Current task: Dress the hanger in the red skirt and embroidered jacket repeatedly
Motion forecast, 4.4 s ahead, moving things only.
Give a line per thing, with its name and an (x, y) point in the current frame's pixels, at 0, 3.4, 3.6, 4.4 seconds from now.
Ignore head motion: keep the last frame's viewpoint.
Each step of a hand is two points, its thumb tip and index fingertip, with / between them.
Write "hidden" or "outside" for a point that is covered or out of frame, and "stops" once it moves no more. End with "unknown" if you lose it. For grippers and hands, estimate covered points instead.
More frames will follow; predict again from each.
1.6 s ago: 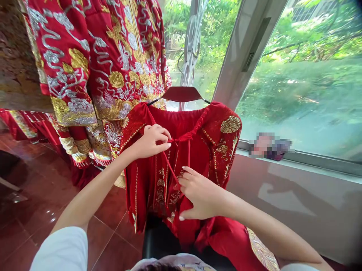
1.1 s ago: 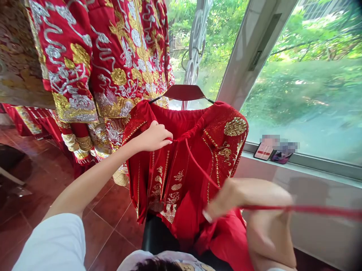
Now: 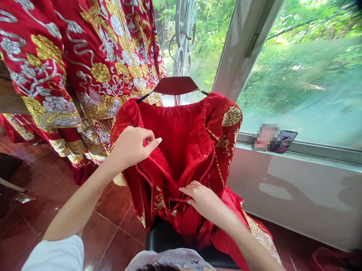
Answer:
red skirt with gold embroidery: (178, 166) (172, 183) (170, 181) (183, 181)
left hand: (159, 140)/(152, 144) (117, 100)/(109, 106) (114, 90)/(112, 106) (139, 100)/(135, 105)
right hand: (196, 202)/(185, 197) (224, 116)/(222, 121) unknown

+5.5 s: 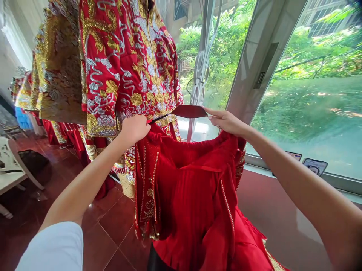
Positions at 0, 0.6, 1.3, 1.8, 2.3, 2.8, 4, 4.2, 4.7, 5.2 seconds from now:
red skirt with gold embroidery: (187, 192) (187, 190) (187, 187) (187, 187) (187, 187) (186, 188) (183, 176) (188, 177) (187, 180) (186, 180)
right hand: (208, 119)/(199, 110) (206, 121)/(198, 112) (205, 120)/(198, 111) (194, 115)/(199, 118) (193, 116)/(199, 118) (193, 117)/(199, 118) (191, 117)/(198, 119) (192, 117)/(197, 119) (198, 116)/(201, 120) (234, 134)/(237, 142)

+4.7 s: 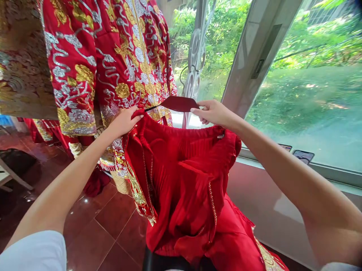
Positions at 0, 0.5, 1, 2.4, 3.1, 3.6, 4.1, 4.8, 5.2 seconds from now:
red skirt with gold embroidery: (181, 181) (180, 180) (181, 173) (177, 173) (179, 171) (179, 169) (179, 169) (182, 169) (184, 168)
left hand: (142, 117)/(140, 117) (213, 113)/(208, 117) (210, 108)/(205, 112) (142, 96)/(134, 108) (152, 107)/(151, 115) (149, 154)/(153, 152) (175, 166)/(173, 162) (170, 204)/(172, 207) (168, 207)/(171, 211)
right hand: (193, 111)/(195, 115) (231, 130)/(234, 139) (238, 91)/(240, 103) (180, 109)/(190, 113) (207, 114)/(218, 125) (213, 166)/(210, 172) (178, 186)/(175, 183) (168, 199)/(169, 205) (165, 202)/(168, 210)

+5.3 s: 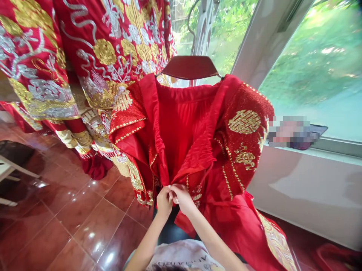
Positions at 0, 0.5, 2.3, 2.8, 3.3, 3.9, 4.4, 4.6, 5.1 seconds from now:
red skirt with gold embroidery: (187, 151) (187, 150) (192, 156) (189, 155) (195, 152) (186, 152) (189, 153) (190, 154) (189, 148)
right hand: (169, 186)/(170, 192) (171, 176)/(171, 184) (214, 138)/(194, 143) (228, 107)/(239, 77) (240, 61)/(251, 81) (243, 101)/(247, 91) (189, 141)/(188, 146) (183, 139)/(182, 139) (188, 151)/(186, 154)

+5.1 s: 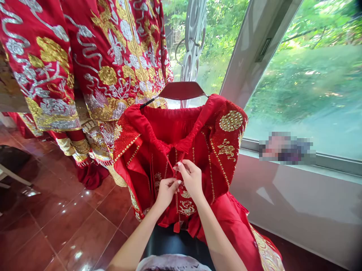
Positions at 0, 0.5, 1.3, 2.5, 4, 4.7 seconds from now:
red skirt with gold embroidery: (180, 160) (179, 159) (178, 161) (178, 169) (174, 176) (177, 180)
left hand: (183, 179)/(181, 188) (162, 177)/(167, 175) (163, 165)/(153, 164) (174, 164)/(170, 171) (177, 125)/(170, 122) (149, 117)/(154, 120)
right hand: (178, 162)/(177, 165) (172, 168)/(175, 173) (171, 171)/(175, 178) (184, 166)/(184, 159) (180, 125)/(188, 127) (192, 143)/(188, 130)

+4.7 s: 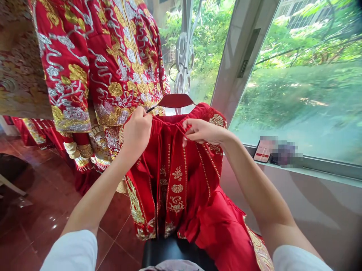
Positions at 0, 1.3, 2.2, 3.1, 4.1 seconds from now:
red skirt with gold embroidery: (173, 172) (172, 167) (174, 168) (170, 166) (171, 164)
left hand: (150, 121)/(153, 123) (167, 130)/(169, 132) (156, 130)/(157, 133) (139, 111)/(138, 109) (141, 111)/(140, 111)
right hand: (184, 141)/(181, 131) (172, 128)/(173, 107) (189, 131)/(184, 119) (204, 112)/(202, 103) (212, 122)/(210, 112)

